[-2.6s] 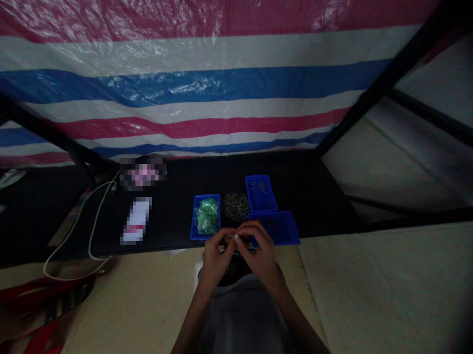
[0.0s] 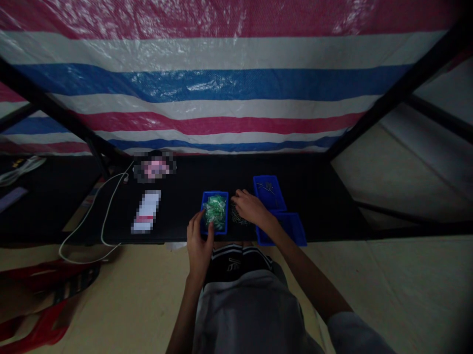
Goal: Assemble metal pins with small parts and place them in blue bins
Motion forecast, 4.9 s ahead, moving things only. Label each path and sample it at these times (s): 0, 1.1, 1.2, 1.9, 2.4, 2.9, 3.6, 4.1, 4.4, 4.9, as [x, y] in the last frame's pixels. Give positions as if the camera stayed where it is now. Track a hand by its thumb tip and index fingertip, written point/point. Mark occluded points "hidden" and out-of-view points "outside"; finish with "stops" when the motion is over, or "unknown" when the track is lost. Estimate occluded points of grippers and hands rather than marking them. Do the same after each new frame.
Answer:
right hand: [237, 204]/[233, 203] [262, 208]/[259, 207] [263, 207]/[259, 206] [252, 216]/[260, 206] [253, 215]/[259, 208] [253, 213]/[259, 207] [248, 204]/[248, 199] [234, 200]/[231, 194] [233, 199]/[230, 197] [235, 195]/[229, 191]

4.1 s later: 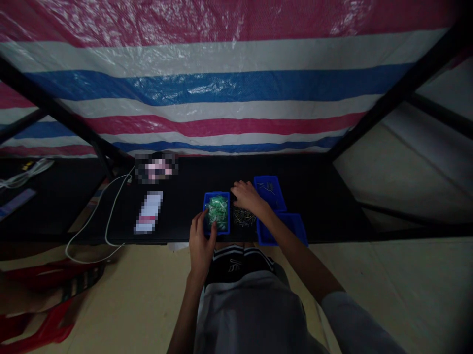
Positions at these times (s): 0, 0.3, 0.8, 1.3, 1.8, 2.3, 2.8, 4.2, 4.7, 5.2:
thin metal pin: hidden hidden [233, 192] [235, 226] [240, 235] [239, 239] [241, 233] [275, 223] hidden hidden
left hand: [213, 222]/[209, 211] [214, 222]/[209, 211] [214, 223]/[209, 211] [236, 234]/[239, 231] [240, 238]/[244, 238] [240, 242]/[243, 240] [241, 236]/[245, 235] [225, 231]/[228, 231] [224, 230]/[228, 228] [216, 228]/[220, 227]
right hand: [235, 200]/[232, 195] [233, 200]/[231, 197] [235, 196]/[229, 191] [240, 227]/[236, 226] [246, 237]/[240, 235] [243, 241]/[240, 239] [244, 234]/[243, 233] [282, 227]/[282, 222] [242, 214]/[239, 209] [236, 195]/[232, 196]

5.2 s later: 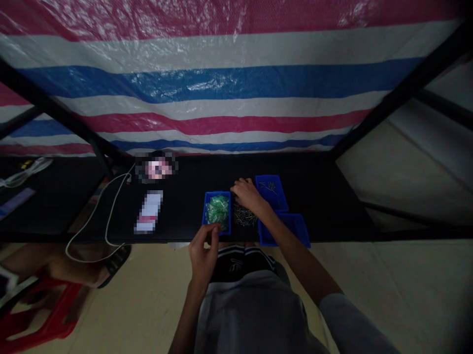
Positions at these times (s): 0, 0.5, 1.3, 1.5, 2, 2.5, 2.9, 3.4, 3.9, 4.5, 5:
thin metal pin: hidden [231, 213] [240, 231] [239, 231] [236, 227] [244, 225] [250, 224] [275, 219] [269, 219] [268, 219] [246, 220]
left hand: [216, 229]/[221, 227] [228, 227]/[227, 219] [240, 234]/[241, 234] [240, 234]/[241, 234] [235, 230]/[237, 229] [243, 228]/[244, 227] [242, 227]/[245, 225] [236, 216]/[238, 211] [252, 211]/[253, 211] [251, 211]/[251, 208] [245, 222]/[245, 222]
right hand: [237, 194]/[233, 195] [236, 213]/[235, 213] [242, 235]/[242, 234] [241, 234]/[241, 234] [236, 229]/[237, 229] [245, 227]/[246, 227] [254, 227]/[255, 227] [283, 223]/[280, 222] [275, 223]/[271, 222] [273, 223]/[270, 222] [249, 224]/[244, 220]

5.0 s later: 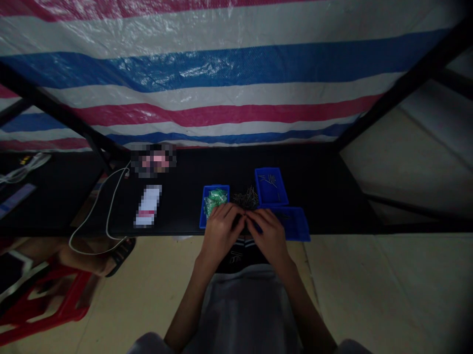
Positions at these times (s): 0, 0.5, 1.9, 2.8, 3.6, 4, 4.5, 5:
thin metal pin: [245, 214] [243, 226] [248, 229] hidden hidden hidden hidden hidden
thin metal pin: hidden hidden hidden hidden hidden [240, 209] [246, 225] [245, 231]
left hand: [244, 216]/[244, 216] [243, 229]/[243, 227] [247, 235]/[248, 231] [218, 220]/[219, 220] [217, 220]/[218, 220] [235, 221]/[235, 208] [244, 230]/[251, 218] [250, 234]/[257, 223]
right hand: [248, 218]/[243, 214] [245, 228]/[241, 226] [251, 233]/[246, 231] [249, 205]/[246, 201] [244, 200]/[240, 201] [248, 211]/[243, 213] [253, 226]/[249, 229] [251, 235]/[248, 231]

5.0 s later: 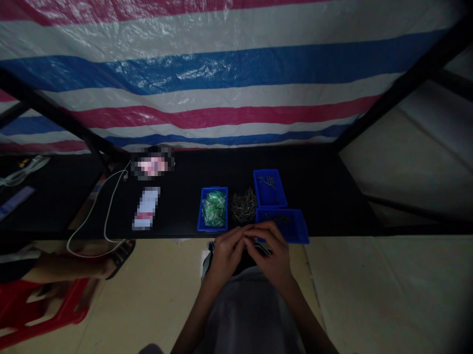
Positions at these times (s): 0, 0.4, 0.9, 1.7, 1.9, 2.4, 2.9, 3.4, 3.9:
thin metal pin: [243, 234] [269, 219] hidden hidden hidden hidden hidden hidden hidden
thin metal pin: hidden hidden [236, 211] [241, 228] [242, 229] [242, 231] [266, 219] hidden hidden
left hand: [247, 237]/[255, 226] [235, 229]/[241, 222] [223, 225]/[228, 220] [239, 230]/[246, 225] [242, 231]/[248, 227] [243, 233]/[249, 229] [242, 232]/[246, 225] [229, 228]/[235, 225] [221, 226]/[227, 224]
right hand: [249, 238]/[246, 234] [277, 226]/[275, 221] [240, 212]/[238, 210] [244, 229]/[245, 230] [246, 232]/[244, 228] [246, 234]/[243, 232] [270, 226]/[269, 224] [256, 201]/[253, 198] [251, 192]/[246, 195]

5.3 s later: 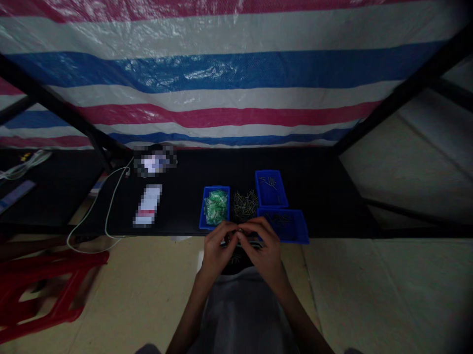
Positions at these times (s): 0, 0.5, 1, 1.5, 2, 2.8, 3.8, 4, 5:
thin metal pin: [238, 229] [238, 252] [244, 261] [271, 221] [271, 214] stops
left hand: [239, 232]/[241, 232] [239, 253]/[240, 251] [236, 257]/[240, 255] [232, 250]/[235, 247] [236, 250]/[241, 249] [251, 220]/[254, 216] [250, 220]/[252, 219] [249, 219]/[252, 219] [245, 216]/[248, 216]
right hand: [242, 232]/[239, 228] [242, 256]/[240, 254] [251, 265]/[251, 262] [279, 233]/[277, 228] [280, 220]/[278, 216] [277, 217]/[275, 215] [276, 220]/[273, 217] stops

